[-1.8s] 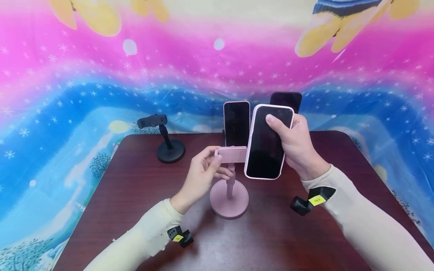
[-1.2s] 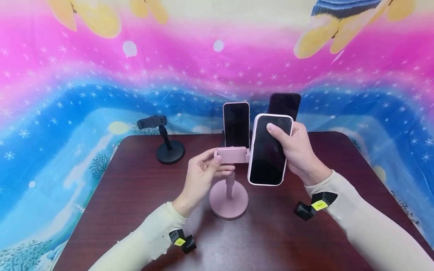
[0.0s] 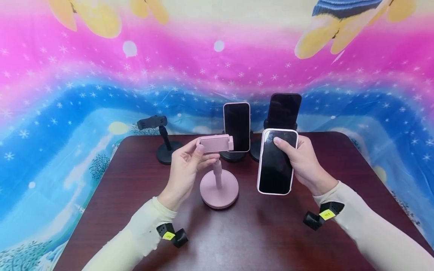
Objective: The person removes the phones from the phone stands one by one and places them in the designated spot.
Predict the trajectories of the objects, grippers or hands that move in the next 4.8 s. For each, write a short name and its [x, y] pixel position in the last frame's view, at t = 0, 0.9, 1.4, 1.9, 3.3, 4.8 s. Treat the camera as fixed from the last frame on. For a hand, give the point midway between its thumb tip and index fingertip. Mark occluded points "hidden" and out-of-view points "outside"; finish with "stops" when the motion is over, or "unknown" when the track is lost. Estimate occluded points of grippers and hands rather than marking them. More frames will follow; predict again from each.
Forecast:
phone in pale pinkish-white case: [277, 162] [285, 171] [290, 176] [292, 180] [300, 185] [327, 202]
pink phone stand: [218, 171] [208, 157] [205, 152] [204, 147] [199, 137] [200, 137]
left hand: [210, 141] [196, 125] [195, 118] [193, 113] [189, 107] [189, 107]
right hand: [277, 140] [284, 152] [289, 156] [290, 160] [299, 166] [323, 183]

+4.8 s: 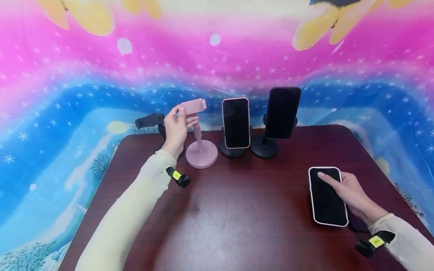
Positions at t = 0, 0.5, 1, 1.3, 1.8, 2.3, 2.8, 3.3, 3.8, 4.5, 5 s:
phone in pale pinkish-white case: [328, 196] [332, 201] [332, 201] [333, 201] [331, 201] [330, 200] [331, 201] [332, 203] [332, 204] stops
right hand: [323, 178] [326, 186] [325, 187] [326, 187] [323, 185] [326, 181] [326, 180] [327, 183] [329, 185] stops

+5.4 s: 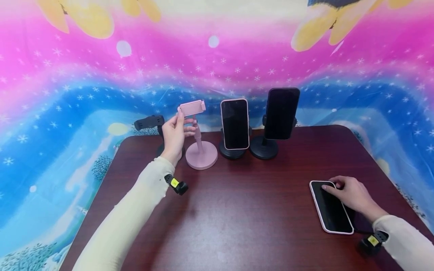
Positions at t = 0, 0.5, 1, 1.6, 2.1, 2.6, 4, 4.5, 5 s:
left hand: [187, 111] [189, 122] [190, 130] [195, 140] [201, 145] [206, 148] [211, 145] [214, 144] [216, 141]
right hand: [329, 186] [332, 181] [326, 179] [311, 179] [297, 179] [282, 176] [253, 149] [250, 143] [249, 139]

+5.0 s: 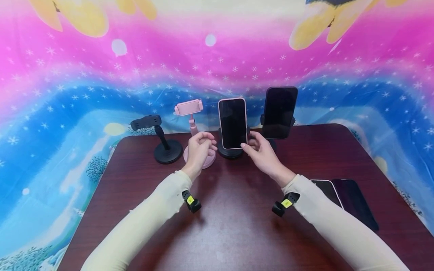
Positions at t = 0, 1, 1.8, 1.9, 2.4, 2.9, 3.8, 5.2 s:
phone in pink case: [233, 123] [233, 123] [233, 123] [233, 123] [232, 124] [231, 126] [230, 132] [232, 140]
black round-base phone stand: [231, 152] [231, 152] [231, 152] [231, 152] [231, 153] [231, 155] [232, 159] [232, 172]
left hand: [214, 141] [219, 136] [223, 129] [223, 129] [225, 132] [225, 135] [224, 140] [226, 152]
right hand: [247, 138] [245, 130] [246, 126] [246, 126] [245, 127] [245, 130] [242, 136] [246, 145]

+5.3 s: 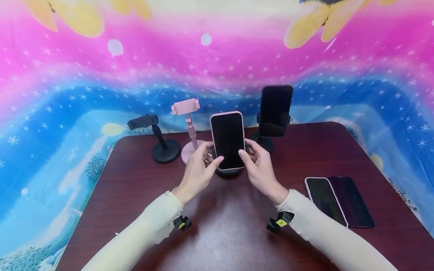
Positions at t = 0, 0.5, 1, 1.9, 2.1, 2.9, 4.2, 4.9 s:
phone in pink case: [228, 141] [229, 149] [227, 154] [224, 158] [223, 160] stops
black round-base phone stand: [229, 172] [227, 183] [225, 187] [224, 191] [224, 190] hidden hidden hidden
left hand: [222, 152] [222, 161] [221, 166] [219, 170] stops
right hand: [242, 145] [242, 153] [241, 158] [237, 164] [237, 164] [235, 166] [224, 153] [224, 154]

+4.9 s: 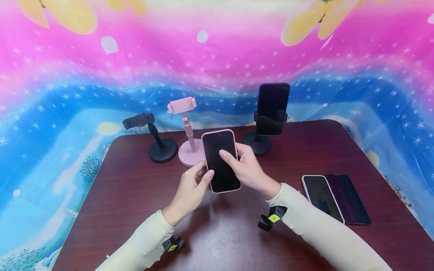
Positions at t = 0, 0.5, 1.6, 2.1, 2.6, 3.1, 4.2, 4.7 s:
phone in pink case: [221, 161] [221, 161] [221, 161] [222, 158] [222, 155] [222, 154] [222, 150] [222, 149]
right hand: [221, 153] [221, 153] [221, 151] [223, 148] [223, 145] [223, 143] [222, 138] [222, 137]

